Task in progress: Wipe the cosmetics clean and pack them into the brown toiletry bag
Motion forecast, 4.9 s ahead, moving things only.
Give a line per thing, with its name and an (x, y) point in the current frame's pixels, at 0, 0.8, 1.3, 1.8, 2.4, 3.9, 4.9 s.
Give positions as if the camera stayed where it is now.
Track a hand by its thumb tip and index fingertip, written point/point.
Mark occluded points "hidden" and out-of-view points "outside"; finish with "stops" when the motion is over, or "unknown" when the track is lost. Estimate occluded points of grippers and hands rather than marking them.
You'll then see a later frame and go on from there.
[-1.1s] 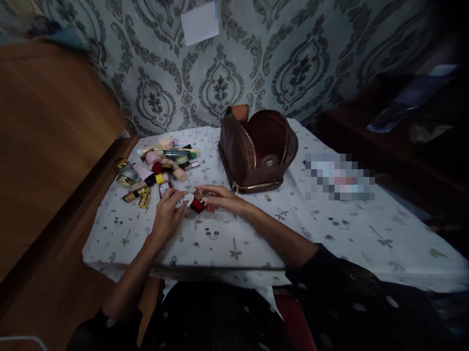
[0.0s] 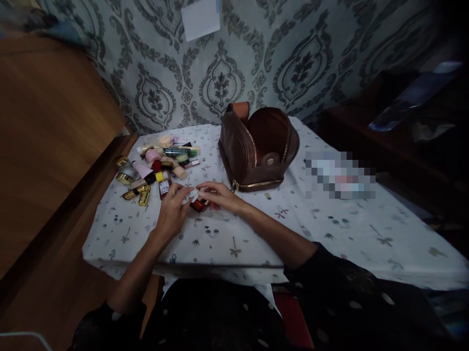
red jar with gold lid: (199, 203) (205, 197) (207, 196) (204, 192) (220, 173) hidden hidden
white wipe: (191, 195) (207, 202) (204, 201) (194, 201) (184, 192) (197, 199) (195, 199)
left hand: (190, 196)/(195, 189) (198, 205)/(209, 195) (196, 203)/(204, 195) (194, 199)/(199, 195) (190, 190)/(188, 187) (198, 198)/(198, 195) (198, 199)/(199, 194)
right hand: (196, 193)/(195, 189) (197, 185)/(203, 193) (205, 183)/(204, 192) (207, 178)/(204, 188) (231, 160)/(220, 156) (239, 113)/(243, 111) (201, 208)/(198, 208)

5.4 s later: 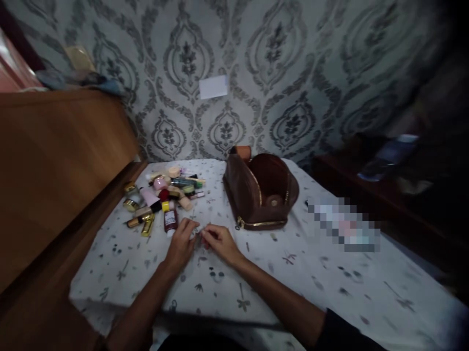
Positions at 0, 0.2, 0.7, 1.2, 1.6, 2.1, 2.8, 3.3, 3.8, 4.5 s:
white wipe: (196, 233) (196, 232) (154, 189) (158, 190) (161, 195) (166, 197) (156, 207) (155, 212) (156, 213) (159, 212)
small round black-lidded jar: hidden hidden hidden (184, 210) (184, 210) (186, 237) (187, 232) stops
red and amber jar: (164, 195) (164, 195) (164, 195) (164, 195) (164, 195) (164, 195) (164, 195) (178, 209) stops
left hand: (194, 232)/(201, 226) (194, 232)/(201, 228) (155, 192)/(156, 189) (165, 191)/(166, 190) (166, 196)/(168, 190) (169, 197)/(172, 193) (161, 204)/(162, 200) (159, 209)/(161, 206) (160, 210)/(164, 208) (161, 212)/(166, 208)
right hand: (199, 231)/(203, 241) (199, 230)/(202, 241) (200, 230)/(201, 238) (201, 230)/(201, 237) (201, 232)/(201, 237) (187, 245)/(185, 231) (188, 220)/(189, 213) (179, 212)/(183, 204) (184, 216)/(183, 203) (177, 203)/(178, 201)

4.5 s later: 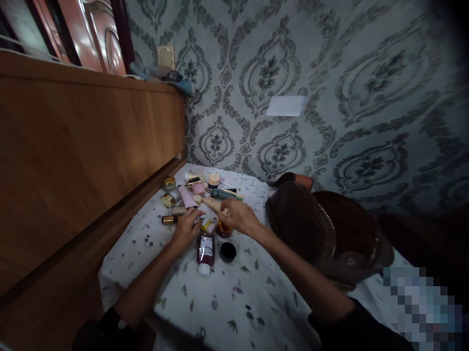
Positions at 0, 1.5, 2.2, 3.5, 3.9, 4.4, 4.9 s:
white wipe: (199, 217) (197, 218) (193, 225) (254, 243) (237, 247) (246, 255) (266, 260)
frosted glass jar with gold lid: (170, 198) (238, 219) (235, 231) (249, 252) (248, 251) (249, 250) (254, 255)
left hand: (201, 218)/(207, 216) (198, 217)/(202, 217) (189, 227)/(197, 227) (253, 239)/(258, 240) (243, 238)/(242, 237) (245, 256)/(251, 254) (259, 262)/(268, 261)
right hand: (219, 214)/(220, 212) (231, 228)/(238, 213) (228, 237)/(235, 220) (244, 267)/(251, 243) (245, 266)/(252, 243) stops

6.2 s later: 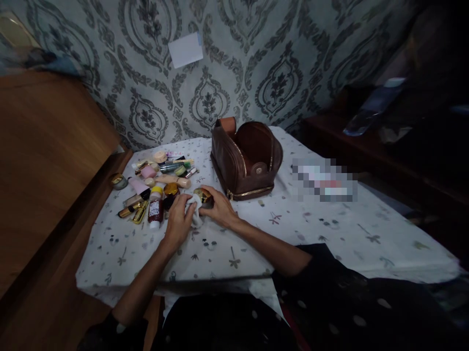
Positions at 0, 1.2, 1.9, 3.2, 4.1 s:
right hand: (198, 210)/(200, 186) (202, 199)/(203, 192) (201, 206)/(197, 190) (201, 203)/(200, 189) (202, 203)/(198, 187)

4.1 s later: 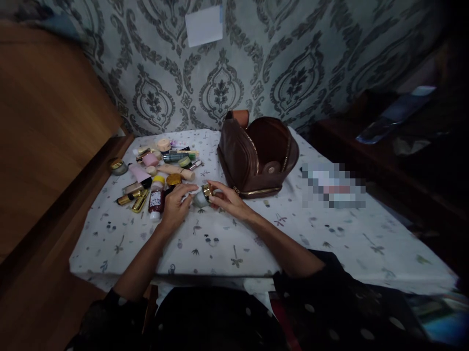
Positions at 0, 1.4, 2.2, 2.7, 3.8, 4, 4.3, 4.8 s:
frosted glass jar with gold lid: (203, 195) (203, 198) (204, 193) (205, 195) (212, 192) (209, 199) (205, 200) (208, 192)
left hand: (194, 194)/(200, 190) (194, 197)/(200, 193) (195, 199)/(201, 195) (198, 203)/(206, 199) (191, 202)/(200, 199) (188, 198)/(193, 196) (187, 195)/(189, 193) (193, 201)/(199, 198)
right hand: (208, 198)/(204, 181) (207, 196)/(203, 186) (207, 201)/(206, 182) (207, 194)/(209, 189) (216, 179)/(213, 190) (213, 184)/(213, 198) (210, 187)/(210, 200) (215, 180)/(213, 191)

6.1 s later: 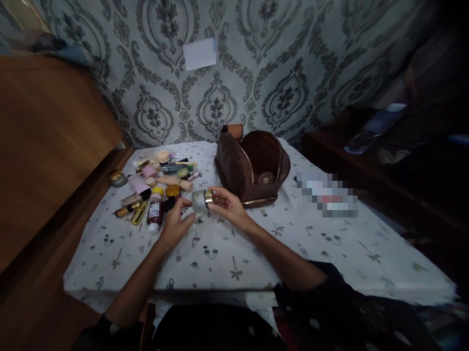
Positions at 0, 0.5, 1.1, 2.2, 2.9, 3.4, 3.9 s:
white wipe: (188, 214) (183, 211) (194, 211) (195, 219) stops
frosted glass jar with gold lid: (202, 201) (200, 208) (238, 169) hidden (240, 156) (241, 158) hidden
left hand: (193, 213)/(191, 206) (191, 207)/(187, 203) (200, 210)/(194, 207) stops
right hand: (208, 206)/(207, 189) (206, 213)/(203, 195) (246, 179)/(243, 153) unknown

